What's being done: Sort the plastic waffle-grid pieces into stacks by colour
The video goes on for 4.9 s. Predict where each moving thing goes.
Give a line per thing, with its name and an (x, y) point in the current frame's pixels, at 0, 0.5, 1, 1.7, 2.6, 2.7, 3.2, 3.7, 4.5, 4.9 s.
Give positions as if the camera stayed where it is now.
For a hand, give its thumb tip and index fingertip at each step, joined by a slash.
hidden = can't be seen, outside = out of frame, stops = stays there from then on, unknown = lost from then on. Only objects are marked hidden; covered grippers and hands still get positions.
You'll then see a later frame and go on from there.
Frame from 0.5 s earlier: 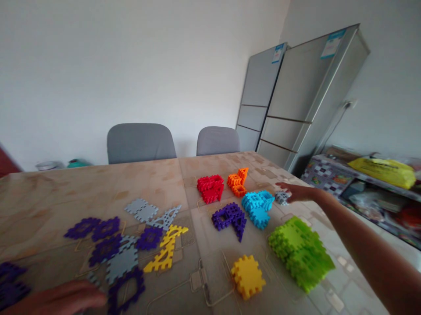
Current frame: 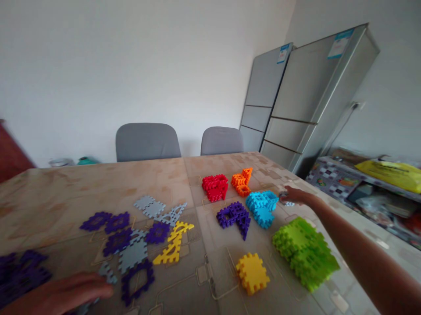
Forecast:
grey solid square piece: (145, 203) (145, 203) (147, 204) (145, 204) (150, 259) (147, 259) (149, 260) (161, 261) stops
grey solid square piece: (155, 209) (155, 209) (155, 209) (155, 211) (148, 262) (145, 263) (146, 264) (154, 264) hidden hidden
grey solid square piece: (134, 255) (134, 255) (134, 255) (134, 255) (134, 255) (134, 255) (134, 255) outside (154, 255) (156, 255)
grey triangle piece: (177, 212) (177, 212) (171, 227) (158, 263) (142, 308) (146, 308) stops
yellow triangle piece: (170, 253) (170, 253) (170, 253) hidden outside outside stops
purple square frame piece: (137, 281) (137, 281) (137, 281) outside outside stops
right hand: (280, 198)/(281, 194) (266, 182)/(267, 180) (170, 239)/(159, 227) (144, 313)/outside (149, 312)/outside (159, 294)/(149, 303) (148, 280)/(149, 233) (168, 262)/(159, 231) (186, 240)/(171, 219) (175, 244)/(168, 228)

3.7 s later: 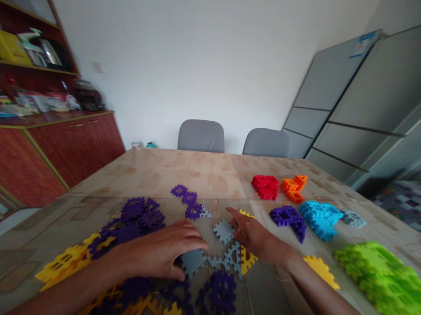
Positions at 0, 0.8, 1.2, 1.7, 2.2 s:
grey solid square piece: (193, 260) (222, 227) (221, 228) (222, 225) (223, 232)
left hand: (184, 278)/(211, 255) (215, 235)/(235, 220) (213, 237)/(227, 213) (218, 233)/(228, 210) (213, 225)/(221, 208)
right hand: (234, 235)/(225, 209) (246, 224)/(232, 203) (239, 223)/(230, 209) (239, 223)/(229, 209) (227, 234)/(229, 207)

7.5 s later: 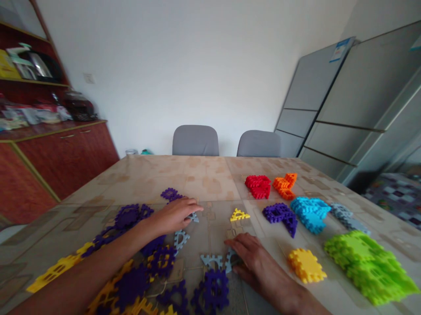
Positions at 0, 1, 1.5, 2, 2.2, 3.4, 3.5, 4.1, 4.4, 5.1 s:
grey triangle piece: (180, 240) (209, 231) (212, 233) (212, 234) (211, 235) (207, 236) stops
grey triangle piece: (194, 217) (206, 228) (209, 230) (210, 231) stops
grey triangle piece: (231, 259) (237, 247) (238, 248) (239, 245) (237, 243) (233, 242) (235, 238) (225, 241) hidden hidden
grey triangle piece: (212, 261) (212, 261) (212, 261) (212, 261) (212, 261) (212, 261) (212, 261) (212, 261) (207, 261) (210, 252)
left hand: (187, 218)/(203, 212) (202, 237)/(209, 227) (201, 234)/(220, 222) (203, 235)/(225, 226) (202, 239)/(218, 221) (178, 234)/(186, 223) (177, 231)/(185, 223) (181, 242)/(190, 240) (185, 262)/(195, 263) (185, 259)/(194, 259)
right hand: (238, 268)/(221, 247) (244, 253)/(236, 233) (248, 255)/(237, 236) (249, 253)/(240, 233) (248, 253)/(239, 232) (240, 250)/(233, 225) (230, 242)/(226, 217) (226, 246)/(221, 247) (220, 289)/(216, 287) unknown

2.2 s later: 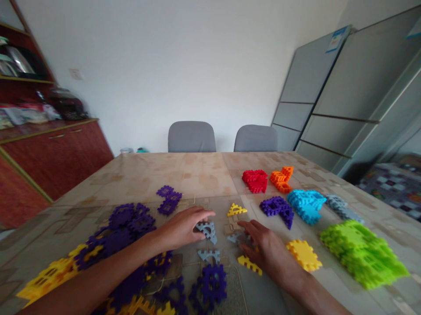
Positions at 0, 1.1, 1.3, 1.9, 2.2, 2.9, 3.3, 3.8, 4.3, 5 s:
grey triangle piece: (235, 237) (230, 236) (233, 233) (223, 236) hidden hidden hidden hidden hidden hidden
grey triangle piece: (209, 255) (209, 255) (209, 255) (209, 255) (205, 257) (207, 248) (209, 244) (207, 230) hidden hidden
left hand: (199, 235)/(215, 217) (174, 231)/(183, 221) (173, 228)/(182, 220) (177, 239)/(186, 237) (182, 259)/(192, 259) (182, 256)/(191, 256) (177, 242)/(186, 240) (177, 241)/(185, 241) (181, 252)/(196, 224) (181, 246)/(193, 226)
right hand: (245, 247)/(236, 227) (238, 244)/(230, 220) (227, 237)/(223, 213) (223, 241)/(218, 243) (218, 283)/(214, 282) unknown

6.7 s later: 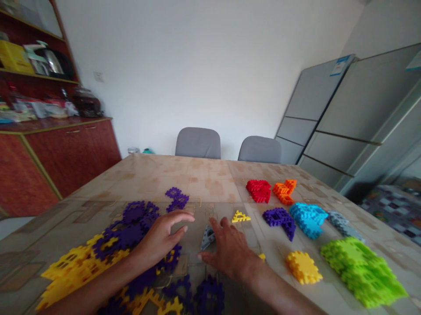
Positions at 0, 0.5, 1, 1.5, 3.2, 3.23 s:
grey triangle piece: (208, 238) (207, 236) (214, 238) (215, 238) (217, 233) (217, 233)
right hand: (201, 259)/(211, 220) (203, 249)/(207, 230) (211, 257)/(212, 231) (213, 255)/(214, 229) unknown

